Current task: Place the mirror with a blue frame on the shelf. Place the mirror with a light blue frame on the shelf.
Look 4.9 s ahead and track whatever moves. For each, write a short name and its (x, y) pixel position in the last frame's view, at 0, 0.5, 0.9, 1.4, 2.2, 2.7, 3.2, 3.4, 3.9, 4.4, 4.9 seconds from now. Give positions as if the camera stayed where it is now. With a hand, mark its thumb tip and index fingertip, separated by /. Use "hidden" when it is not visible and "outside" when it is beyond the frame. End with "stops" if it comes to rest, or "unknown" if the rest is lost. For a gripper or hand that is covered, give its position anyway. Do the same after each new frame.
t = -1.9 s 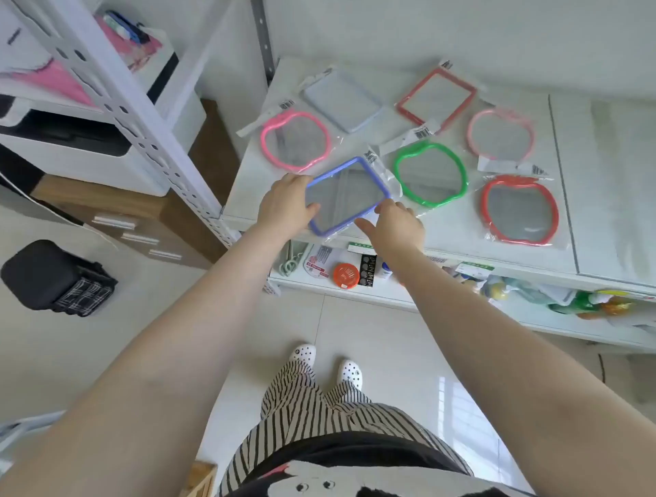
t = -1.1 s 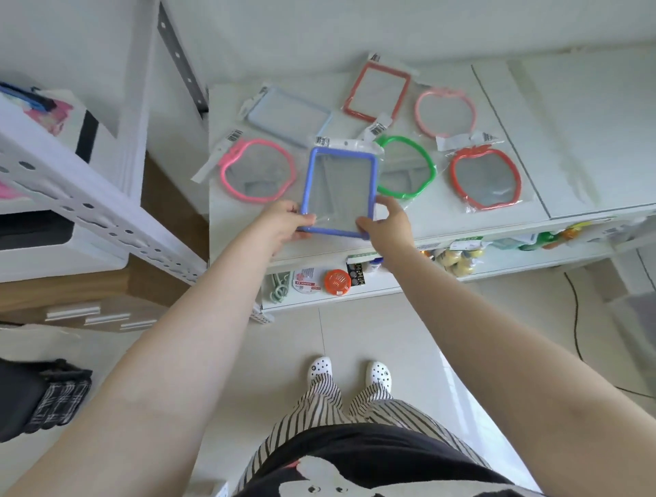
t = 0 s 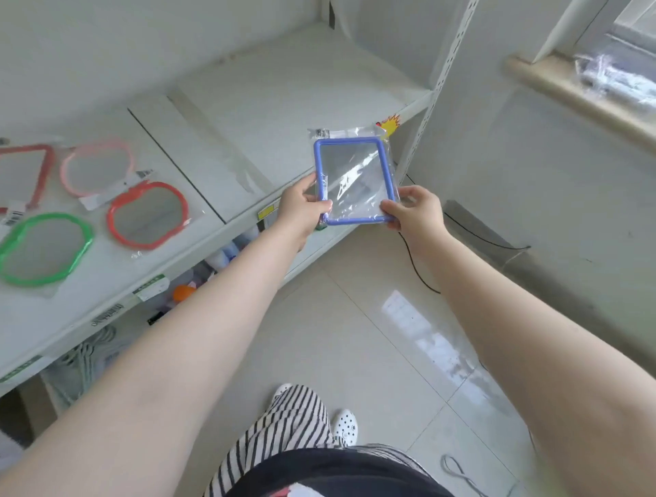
blue-framed rectangular mirror: (355, 180) (407, 112) (409, 80) (387, 68) (344, 39) (329, 47) stops
left hand: (329, 205)/(317, 172) (385, 132)/(375, 106) (396, 99)/(379, 79) (386, 83)/(362, 69) (346, 64)/(333, 56) (328, 65)/(317, 59) (329, 55)/(312, 49) (336, 55)/(320, 45) (321, 134)/(300, 122) (239, 291)/(214, 269) (120, 372)/(80, 353)
right hand: (382, 205)/(394, 196) (431, 130)/(437, 128) (438, 93)/(439, 88) (420, 74)/(413, 70) (372, 42)/(367, 37) (353, 50)/(349, 46) (352, 41)/(353, 35) (357, 45)/(351, 37) (342, 99)/(326, 90) (275, 239)/(252, 230) (158, 304)/(125, 296)

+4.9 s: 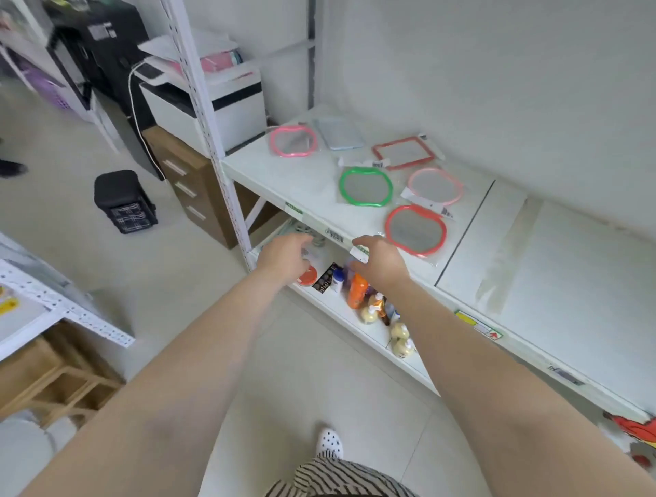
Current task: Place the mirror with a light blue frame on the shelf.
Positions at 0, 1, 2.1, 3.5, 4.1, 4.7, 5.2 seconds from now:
light blue-framed rectangular mirror: (339, 132) (339, 132) (342, 133) (342, 215) (509, 444) outside outside
left hand: (306, 259)/(312, 233) (278, 141)/(286, 135) (330, 136)/(330, 139) (300, 216)/(317, 197) (445, 427)/(472, 392) (622, 464)/(637, 426) outside
right hand: (354, 263)/(354, 241) (320, 158)/(333, 149) (361, 136)/(362, 140) (332, 251)/(351, 245) outside outside outside

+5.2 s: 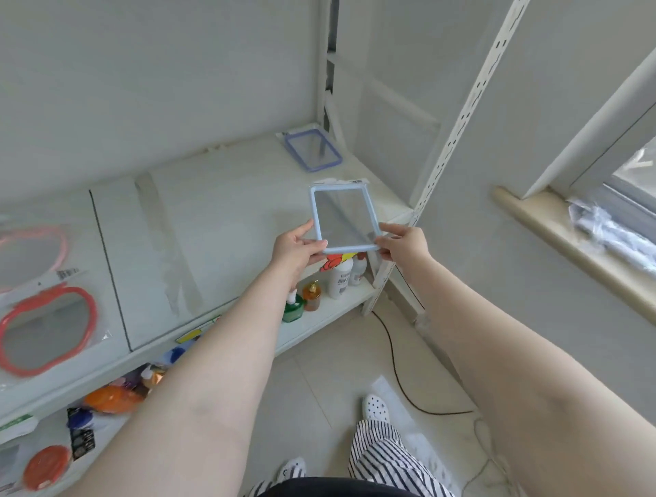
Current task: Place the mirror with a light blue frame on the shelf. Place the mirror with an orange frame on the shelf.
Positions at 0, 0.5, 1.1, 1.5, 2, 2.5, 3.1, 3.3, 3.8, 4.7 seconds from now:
light blue-framed rectangular mirror: (344, 217) (317, 189) (278, 165) (274, 167) (274, 170) (272, 165) stops
left hand: (327, 245)/(311, 221) (319, 211)/(298, 198) (275, 186)/(264, 175) (267, 184)/(270, 176) (287, 178)/(253, 170) (286, 176)/(253, 167) (276, 198)/(264, 181) (259, 220)/(250, 200) (147, 378)/(141, 339) outside
right hand: (378, 242)/(381, 227) (354, 194)/(350, 185) (305, 175)/(305, 165) (296, 172)/(298, 164) (313, 160)/(315, 150) (312, 166)/(316, 165) (303, 187)/(296, 176) (288, 204)/(277, 193) (206, 312)/(194, 296) outside

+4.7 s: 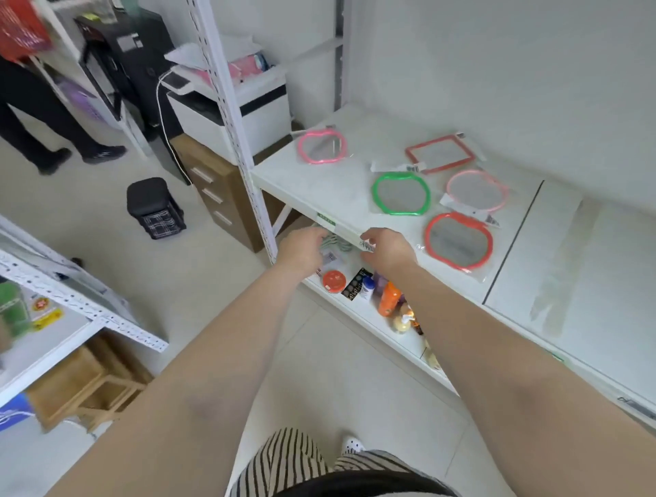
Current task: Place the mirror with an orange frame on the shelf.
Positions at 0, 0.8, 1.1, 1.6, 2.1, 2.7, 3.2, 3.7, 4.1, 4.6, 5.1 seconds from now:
orange-framed rectangular mirror: (440, 154) (440, 154) (440, 154) (439, 158) (422, 146) (401, 141) (440, 247) (549, 452) outside outside outside
left hand: (322, 254)/(331, 237) (341, 152)/(357, 140) (376, 145)/(383, 137) (407, 148)/(404, 148) (396, 141)/(394, 137) (356, 137)/(367, 130) (385, 233)/(407, 219) (468, 430)/(498, 401) (539, 478)/(572, 449) outside outside
right hand: (366, 252)/(361, 235) (388, 183)/(401, 174) (411, 168)/(425, 164) (434, 167)/(440, 174) (428, 154)/(432, 159) (396, 159)/(407, 157) (420, 280)/(439, 281) outside outside outside outside

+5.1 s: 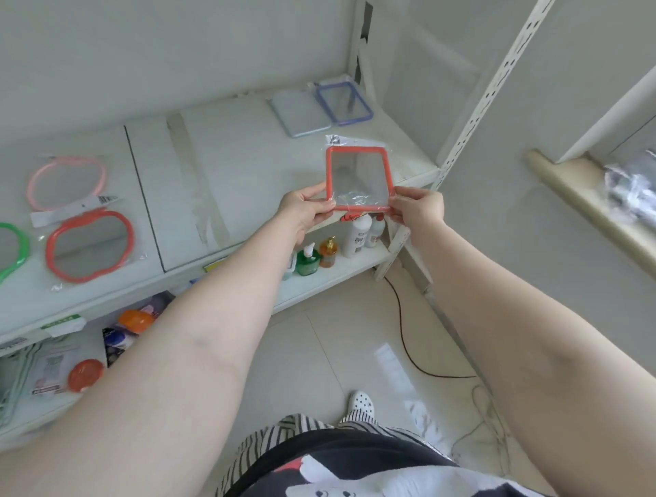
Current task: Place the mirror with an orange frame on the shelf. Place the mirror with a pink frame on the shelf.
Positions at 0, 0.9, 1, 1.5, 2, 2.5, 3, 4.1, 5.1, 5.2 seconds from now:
orange-framed rectangular mirror: (359, 178) (281, 117) (272, 120) (250, 117) (255, 124) stops
left hand: (336, 208)/(329, 186) (272, 148)/(259, 135) (263, 148)/(250, 137) (243, 142)/(235, 136) (249, 140)/(236, 133) (263, 145)/(239, 129) (259, 131)/(242, 115) (195, 298)/(190, 267) outside outside
right hand: (392, 203)/(393, 193) (313, 128)/(311, 120) (302, 127)/(300, 120) (278, 124)/(276, 117) (288, 118)/(288, 111) (294, 129)/(301, 130) (290, 122)/(294, 111) (241, 260)/(226, 244) outside outside

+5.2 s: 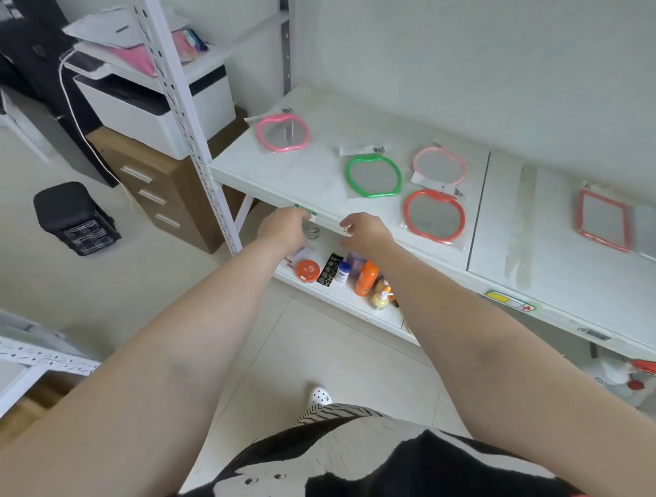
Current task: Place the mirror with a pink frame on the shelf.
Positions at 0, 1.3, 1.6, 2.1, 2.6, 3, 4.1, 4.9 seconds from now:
bright pink apple-shaped mirror: (283, 133) (283, 133) (284, 133) (288, 119) (283, 152) (312, 203) (580, 456) outside
left hand: (300, 234)/(310, 215) (265, 139)/(254, 136) (263, 131)/(262, 133) (263, 116)/(268, 112) (254, 138)/(261, 135) (282, 186)/(294, 174) (545, 414)/(556, 394) outside
right hand: (342, 240)/(341, 225) (298, 138)/(312, 130) (299, 136)/(314, 132) (301, 127)/(310, 128) (288, 164)/(305, 161) (316, 229)/(336, 227) outside outside

